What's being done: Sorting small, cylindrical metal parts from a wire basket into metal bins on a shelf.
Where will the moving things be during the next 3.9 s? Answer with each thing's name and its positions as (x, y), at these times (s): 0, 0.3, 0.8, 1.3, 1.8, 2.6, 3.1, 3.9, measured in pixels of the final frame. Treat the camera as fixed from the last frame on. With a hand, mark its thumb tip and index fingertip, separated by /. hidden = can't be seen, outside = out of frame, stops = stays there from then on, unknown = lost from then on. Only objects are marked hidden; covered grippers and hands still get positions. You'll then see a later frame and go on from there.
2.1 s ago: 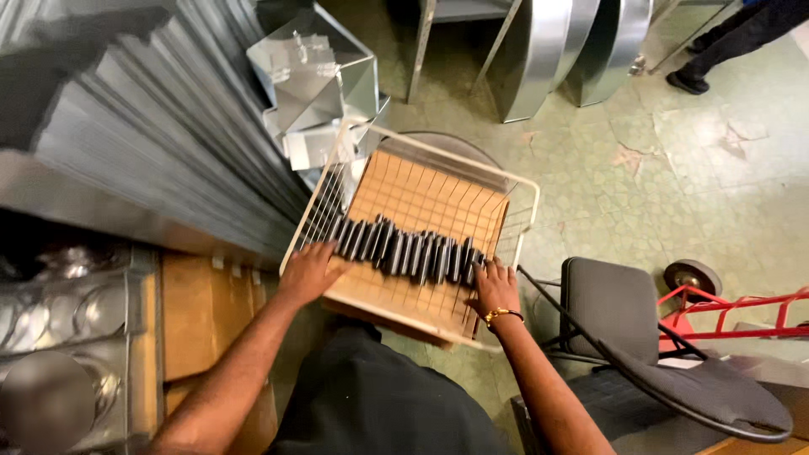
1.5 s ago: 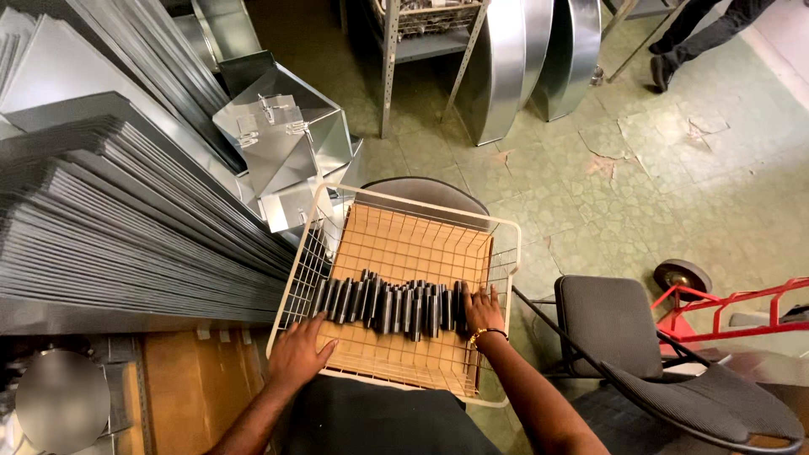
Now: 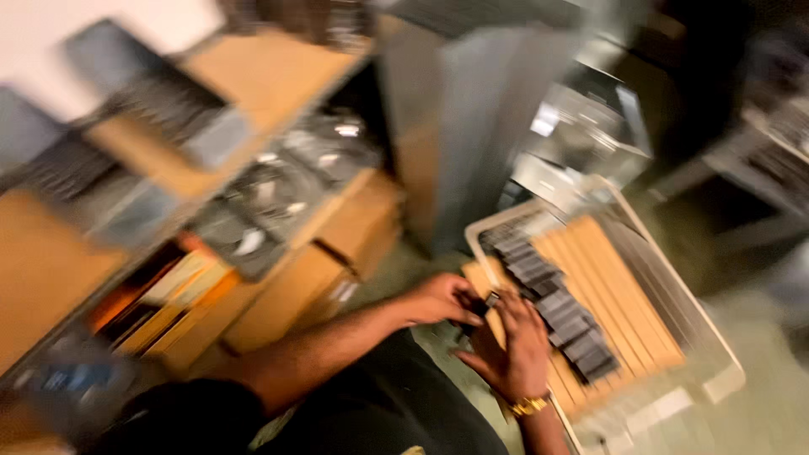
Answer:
short dark metal pipe: (490, 301) (380, 264) (81, 176) (130, 186) hidden hidden hidden hidden
left hand: (479, 322)/(482, 306) (372, 271)/(378, 259) (92, 180)/(78, 166) (118, 185)/(124, 181) (156, 192)/(132, 178) (481, 308)/(487, 294) (495, 337)/(516, 301) (503, 338)/(514, 299)
right hand: (454, 354)/(494, 304) (440, 326)/(471, 273) (376, 286)/(394, 247) (370, 280)/(393, 252) (365, 284)/(381, 266) (526, 375)/(530, 383) (565, 369)/(562, 384) (575, 349)/(563, 365)

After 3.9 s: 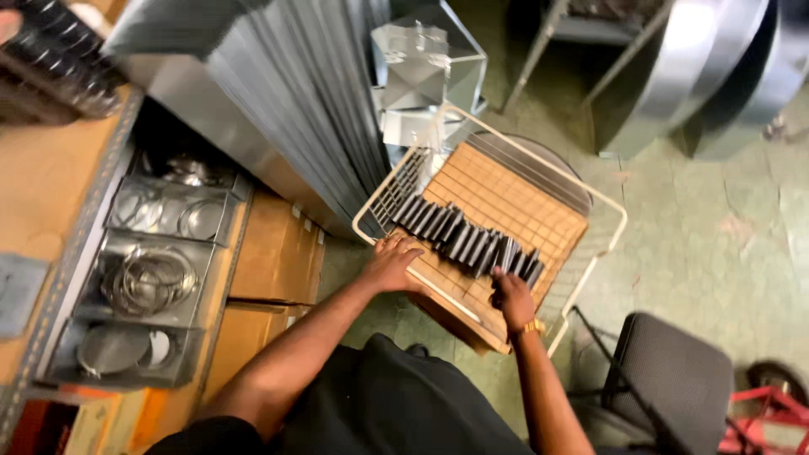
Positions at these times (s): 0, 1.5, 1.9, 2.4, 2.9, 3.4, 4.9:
short dark metal pipe: (504, 259) outside hidden hidden hidden hidden hidden
left hand: (430, 297)/(424, 254) outside outside (252, 285)/(256, 271) (441, 287)/(429, 289) (463, 269)/(439, 272) (380, 322)/(374, 287)
right hand: (494, 270)/(492, 288) (267, 254)/(271, 247) (285, 261)/(292, 253) (367, 314)/(383, 312) (489, 340)/(488, 344) (498, 309)/(511, 312) (374, 303)/(379, 296)

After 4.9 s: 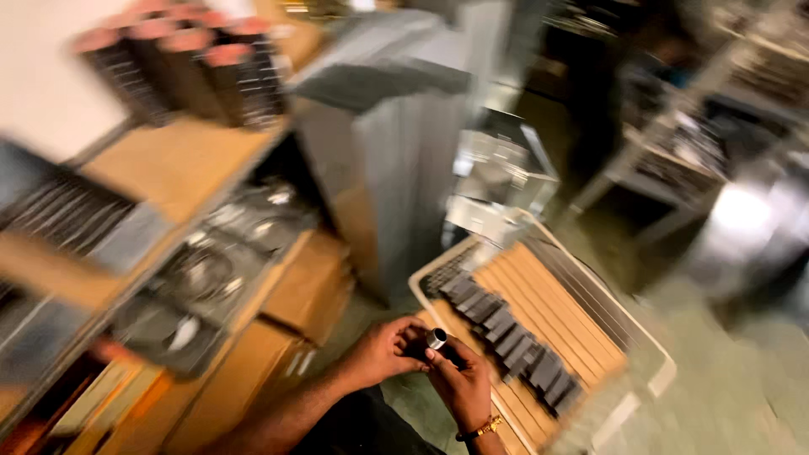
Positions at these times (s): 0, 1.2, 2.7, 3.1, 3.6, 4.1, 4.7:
short dark metal pipe: (434, 341) (90, 210) hidden hidden hidden hidden hidden
short dark metal pipe: hidden hidden hidden hidden (564, 415) (507, 411) (286, 321)
left hand: (429, 370)/(431, 337) (84, 220)/(74, 204) (498, 385)/(522, 351) (493, 358)/(536, 337) (546, 452)/(602, 391) (493, 432)/(510, 387) (282, 334)/(284, 305)
right hand: (426, 352)/(430, 347) (383, 285)/(379, 283) (532, 443)/(525, 449) (560, 438)/(553, 445) (555, 417)/(543, 415) (483, 416)/(491, 396) (317, 375)/(322, 328)

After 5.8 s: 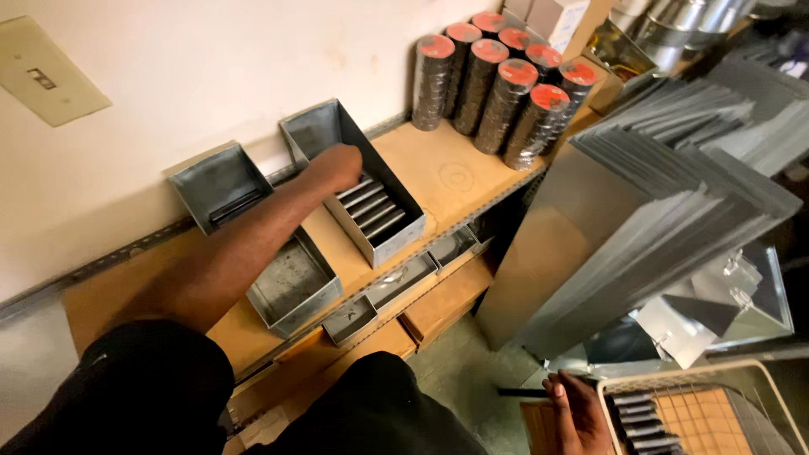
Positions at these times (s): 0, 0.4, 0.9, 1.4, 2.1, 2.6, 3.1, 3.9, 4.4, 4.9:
short dark metal pipe: outside outside outside outside outside outside outside (372, 194) (338, 173) (335, 183)
left hand: (350, 180)/(347, 174) (379, 195)/(370, 195) outside outside outside outside outside (379, 207)/(378, 192) (342, 178)/(329, 175) (334, 188)/(323, 182)
right hand: (557, 389)/(559, 373) (598, 452)/(597, 439) outside outside outside outside outside (507, 395)/(524, 357) (511, 359)/(525, 332) (510, 360)/(526, 332)

